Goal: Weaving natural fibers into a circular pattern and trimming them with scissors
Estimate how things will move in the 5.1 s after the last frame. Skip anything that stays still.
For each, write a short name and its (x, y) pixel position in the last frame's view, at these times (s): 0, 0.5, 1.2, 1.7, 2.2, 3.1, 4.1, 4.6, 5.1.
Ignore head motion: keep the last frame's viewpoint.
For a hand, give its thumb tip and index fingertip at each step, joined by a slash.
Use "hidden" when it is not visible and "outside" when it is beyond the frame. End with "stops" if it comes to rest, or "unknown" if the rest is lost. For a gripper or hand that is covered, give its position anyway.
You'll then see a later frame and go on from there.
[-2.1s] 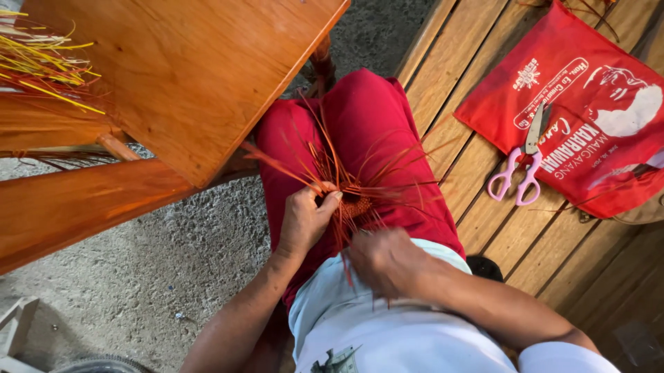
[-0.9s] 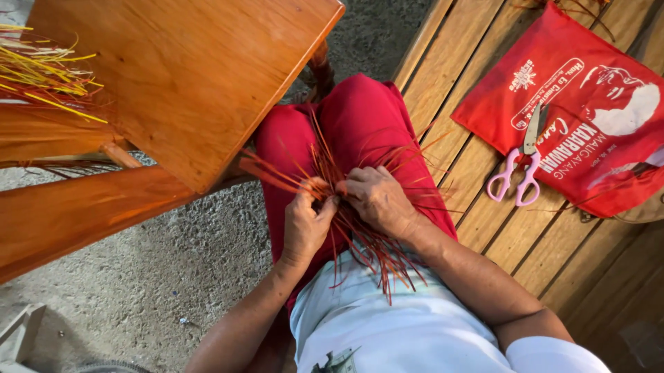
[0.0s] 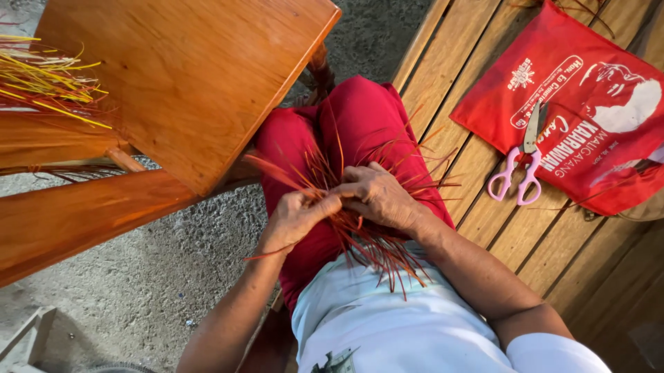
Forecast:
left hand: (339, 198)/(333, 204) (324, 212)/(322, 207) (325, 212)/(323, 207) (322, 209)/(323, 203) (324, 203)/(323, 192) (327, 202)/(314, 189) (330, 198)/(326, 193) (332, 196)/(315, 180) (331, 196)/(327, 194)
right hand: (336, 205)/(338, 201) (340, 195)/(334, 192) (336, 196)/(340, 195) (335, 197)/(338, 196) (338, 195)/(338, 194) (340, 192)/(339, 189) (346, 186)/(344, 182) stops

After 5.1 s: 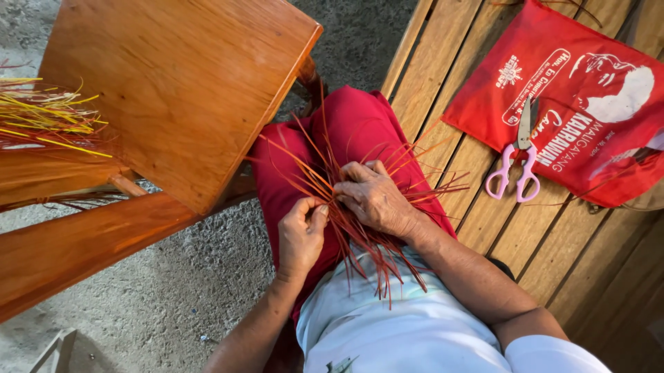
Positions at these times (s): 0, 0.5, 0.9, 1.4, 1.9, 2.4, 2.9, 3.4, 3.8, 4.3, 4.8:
right hand: (336, 196)/(335, 192) (348, 211)/(348, 175) (336, 218)/(323, 210) (323, 207)/(326, 204) (322, 206)/(326, 203) (343, 227)/(326, 211) (326, 196)/(325, 191) (342, 217)/(331, 211) (341, 212)/(324, 203) (328, 210)/(323, 199) (340, 214)/(331, 197)

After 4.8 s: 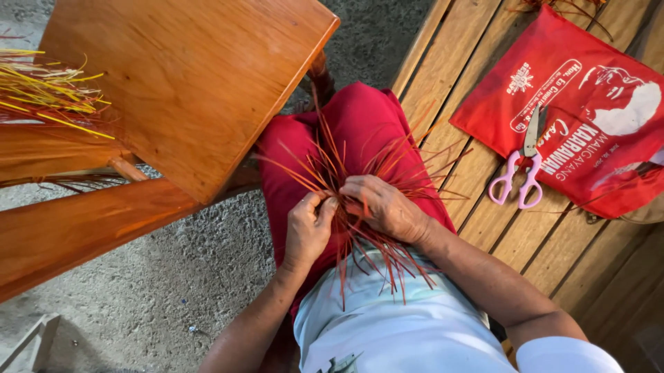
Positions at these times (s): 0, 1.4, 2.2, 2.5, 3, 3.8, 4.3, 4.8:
right hand: (347, 209)/(339, 192) (357, 214)/(344, 208) (338, 201)/(340, 196) (349, 208)/(346, 204) (337, 203)/(332, 194) (341, 192)/(339, 193) (334, 196)/(335, 192) (355, 227)/(344, 221)

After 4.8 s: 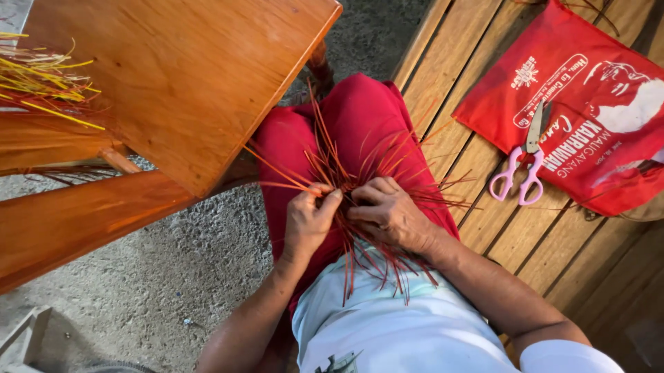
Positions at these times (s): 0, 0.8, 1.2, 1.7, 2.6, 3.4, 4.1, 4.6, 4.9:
red-orange circular woven fiber piece: (351, 201) (352, 200) (355, 198) (354, 198) (356, 203) (362, 196) (397, 186) (371, 194) (369, 195)
long loose orange fiber strand: hidden hidden (544, 204) (544, 204) (544, 204) (544, 204) (544, 204) (544, 204) (541, 190)
left hand: (339, 194)/(332, 191) (344, 195)/(338, 193) (342, 194)/(336, 188) (341, 194)/(337, 189) (341, 195)/(337, 190) (344, 186)/(343, 182) (382, 176)/(377, 168) (354, 182)/(347, 182) (355, 185)/(346, 182)
right hand: (357, 224)/(346, 217) (340, 183)/(333, 182) (345, 192)/(357, 195) (346, 190)/(355, 194) (356, 245)/(359, 246) (395, 282)/(400, 272) outside (636, 213)/(648, 193) (579, 193)/(577, 192)

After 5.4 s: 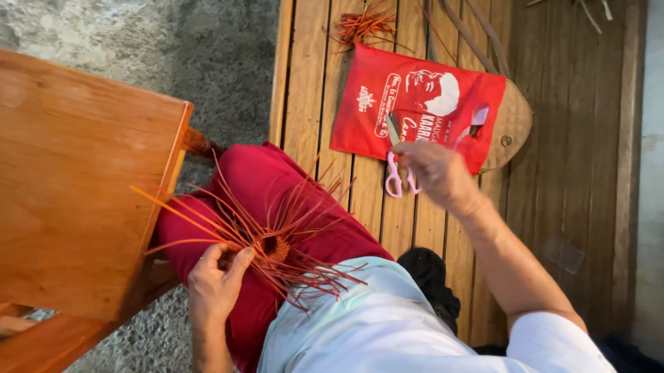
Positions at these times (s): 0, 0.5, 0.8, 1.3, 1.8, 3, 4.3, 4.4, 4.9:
red-orange circular woven fiber piece: (271, 248) (248, 252) (248, 252) (261, 249) (259, 251) (269, 254) (259, 262) stops
long loose orange fiber strand: (396, 155) (296, 183) (286, 201) (295, 201) (291, 200) (358, 89) (302, 111) stops
left hand: (249, 252)/(238, 254) (228, 275)/(224, 269) (198, 280)/(223, 295) (213, 264)/(216, 254) (229, 256)/(222, 251) (247, 262)/(241, 259) (243, 261)/(246, 260) (248, 263)/(247, 258) (245, 266)/(246, 260)
right hand: (403, 160)/(395, 150) (232, 264)/(226, 256) (239, 257)/(232, 257) (250, 249)/(250, 245) (251, 250)/(250, 245) (321, 155)/(322, 148) (242, 267)/(247, 262) (243, 263)/(242, 260) (242, 269)/(242, 265)

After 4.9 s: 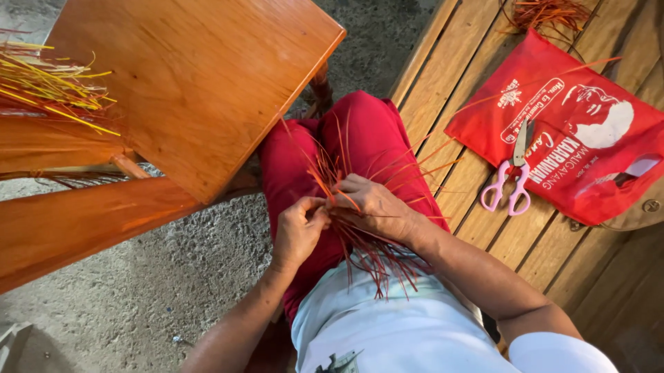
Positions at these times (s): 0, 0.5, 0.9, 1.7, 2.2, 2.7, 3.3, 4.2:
right hand: (330, 213)/(329, 210) (343, 224)/(333, 210) (342, 221)/(330, 211) (331, 205)/(330, 199) (349, 225)/(334, 212) (334, 202)/(336, 194) (350, 219)/(339, 211) (340, 215)/(335, 209)

